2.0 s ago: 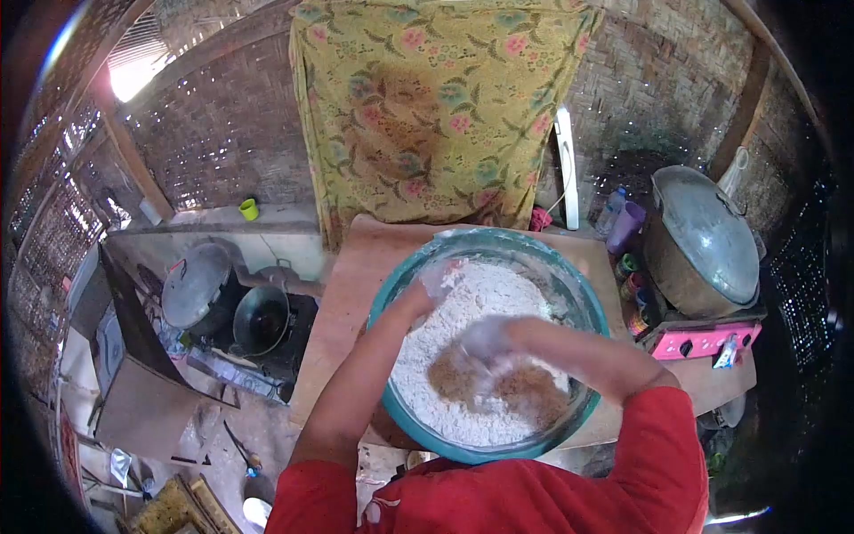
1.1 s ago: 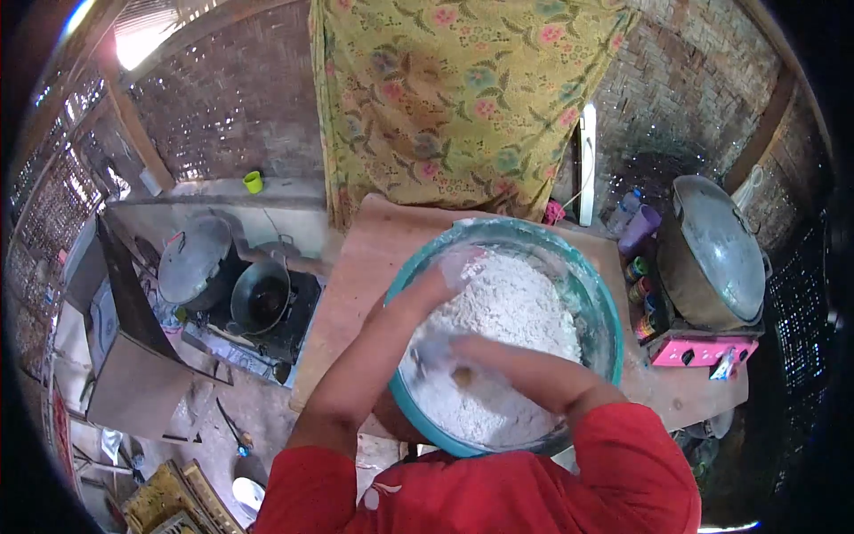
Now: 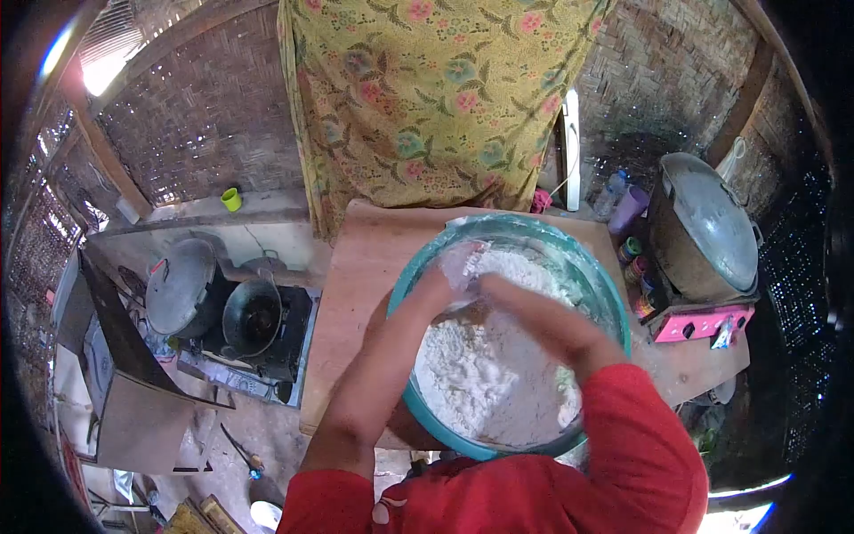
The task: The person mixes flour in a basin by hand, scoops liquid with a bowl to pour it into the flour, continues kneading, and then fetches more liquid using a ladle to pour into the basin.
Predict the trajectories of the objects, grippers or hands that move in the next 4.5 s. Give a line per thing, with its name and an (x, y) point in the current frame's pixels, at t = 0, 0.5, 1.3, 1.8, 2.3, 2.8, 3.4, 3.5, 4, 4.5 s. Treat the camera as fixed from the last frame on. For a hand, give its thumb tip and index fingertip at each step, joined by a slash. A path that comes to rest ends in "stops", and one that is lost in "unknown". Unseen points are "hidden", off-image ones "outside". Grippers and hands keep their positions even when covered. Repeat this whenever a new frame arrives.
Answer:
left hand: (475, 265)/(479, 246) (477, 271)/(481, 255) (473, 277)/(479, 249) (470, 280)/(482, 258) (473, 282)/(479, 262) (484, 276)/(489, 259) (517, 371)/(535, 351) (530, 420)/(558, 417) (522, 333)/(536, 309) (486, 304)/(496, 286)
right hand: (450, 300)/(451, 296) (486, 351)/(479, 345) (507, 296)/(498, 286) (497, 361)/(485, 353) (475, 302)/(470, 289) (548, 304)/(541, 292) (556, 332)/(543, 327) (574, 329)/(565, 324) (571, 316)/(569, 312) (544, 314)/(542, 310)

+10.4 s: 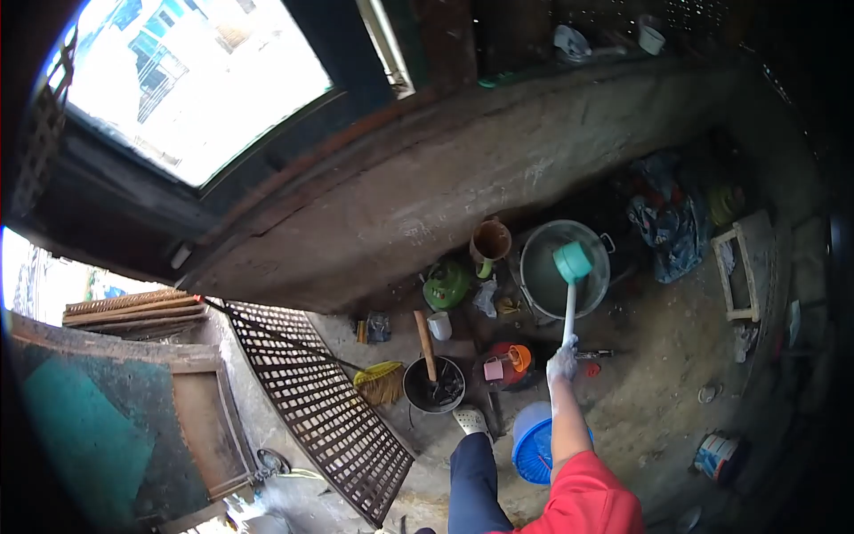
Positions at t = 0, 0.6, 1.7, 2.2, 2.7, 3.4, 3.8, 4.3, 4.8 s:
green ladle with long white handle: (572, 280) (560, 347) (172, 489) (88, 324) (176, 447) outside outside outside outside
left hand: (347, 506)/(346, 502) outside outside outside outside outside outside outside outside
right hand: (563, 351)/(572, 341) (559, 375)/(564, 386) (197, 500)/(202, 502) (122, 355)/(121, 347) (174, 447)/(177, 448) outside outside outside outside

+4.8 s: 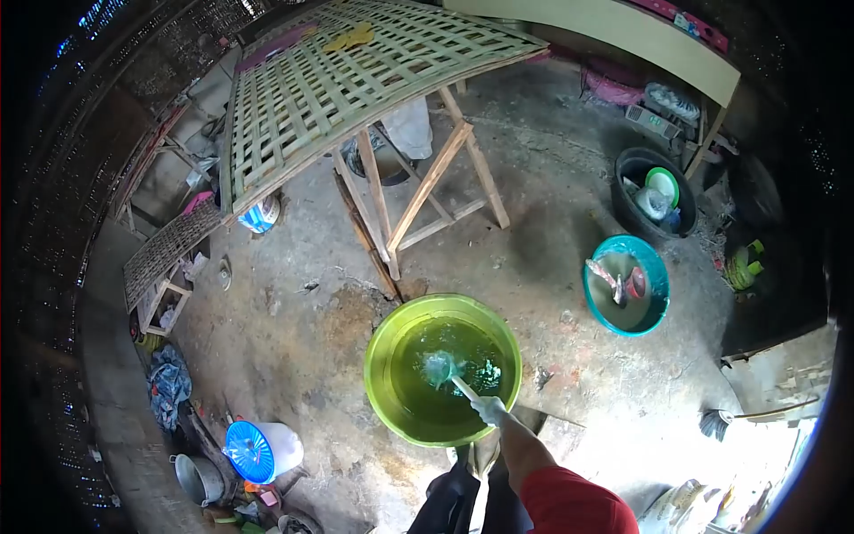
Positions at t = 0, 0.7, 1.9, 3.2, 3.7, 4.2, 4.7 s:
green ladle with long white handle: (454, 379) (457, 407) (749, 145) outside outside outside outside
left hand: (356, 526)/(355, 517) (335, 501)/(338, 499) (485, 361)/(471, 367) unknown
right hand: (477, 401)/(469, 404) (544, 522)/(531, 501) (794, 233)/(787, 229) outside outside outside outside

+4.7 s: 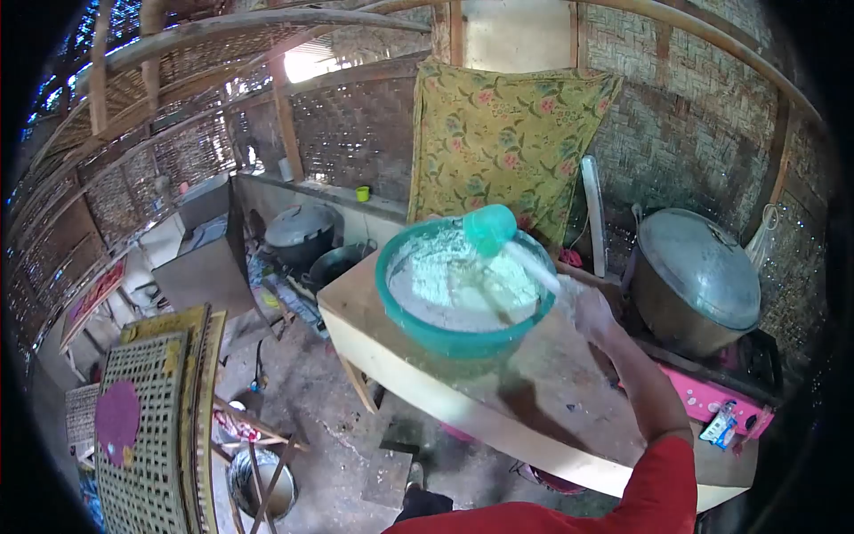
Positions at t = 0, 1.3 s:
green ladle with long white handle: (510, 248) (527, 226)
right hand: (562, 297)/(557, 291) (584, 295)/(584, 281)

